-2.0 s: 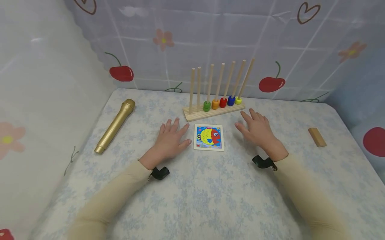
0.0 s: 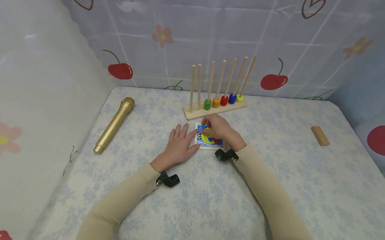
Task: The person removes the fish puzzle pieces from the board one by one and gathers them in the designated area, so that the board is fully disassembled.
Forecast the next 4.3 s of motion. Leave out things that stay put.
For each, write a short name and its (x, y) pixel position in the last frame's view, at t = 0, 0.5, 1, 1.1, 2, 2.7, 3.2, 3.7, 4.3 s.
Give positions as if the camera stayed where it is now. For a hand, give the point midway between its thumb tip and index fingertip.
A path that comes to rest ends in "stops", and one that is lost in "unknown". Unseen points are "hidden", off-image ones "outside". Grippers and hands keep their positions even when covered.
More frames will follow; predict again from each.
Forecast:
blue corner puzzle piece: (202, 128) (202, 127) (201, 125) (201, 125) (236, 122) (236, 124) stops
right hand: (204, 129) (204, 128) (203, 126) (203, 126) (238, 120) stops

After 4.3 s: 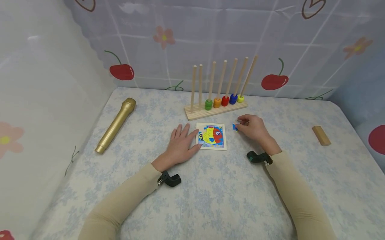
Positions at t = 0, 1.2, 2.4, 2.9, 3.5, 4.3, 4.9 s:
right hand: (239, 122) (214, 117) (210, 129) (210, 129) (211, 129) (213, 128) (214, 126)

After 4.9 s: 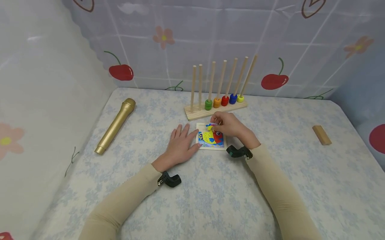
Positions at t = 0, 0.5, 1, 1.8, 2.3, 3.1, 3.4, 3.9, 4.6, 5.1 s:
blue, yellow and red edge puzzle piece: (211, 126) (232, 123) (248, 126) (244, 126) (244, 127) (245, 128) (247, 128) (246, 128) hidden hidden
right hand: (214, 126) (236, 123) (251, 125) (248, 125) (247, 126) (248, 126) (250, 124) (252, 123) (230, 119) (219, 128)

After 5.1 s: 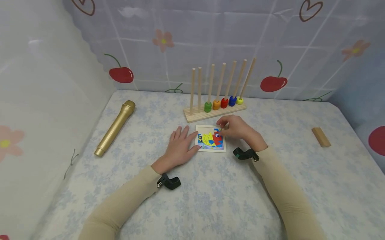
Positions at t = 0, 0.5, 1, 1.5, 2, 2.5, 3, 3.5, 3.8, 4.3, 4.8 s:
blue and red corner puzzle piece: (218, 132) (218, 132) (218, 131) (218, 130) (218, 129) (218, 129) (229, 123) (257, 125) (258, 129) stops
right hand: (219, 130) (217, 131) (217, 131) (217, 132) (217, 132) (218, 129) (230, 122) (256, 124) (259, 128) stops

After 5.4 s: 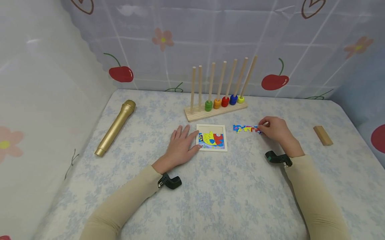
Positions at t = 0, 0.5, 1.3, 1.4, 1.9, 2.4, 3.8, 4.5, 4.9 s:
right hand: (260, 127) (259, 127) (262, 124) (263, 123) (241, 122) (204, 132) (203, 137) (203, 136) (205, 134)

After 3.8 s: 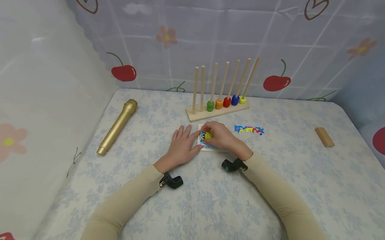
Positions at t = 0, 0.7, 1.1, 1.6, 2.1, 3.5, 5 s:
fish tail puzzle piece: (205, 136) (205, 137) (206, 134) (219, 128) (241, 131) (239, 136) (240, 136)
right hand: (204, 137) (205, 136) (206, 134) (220, 127) (244, 130) (242, 137) (247, 131)

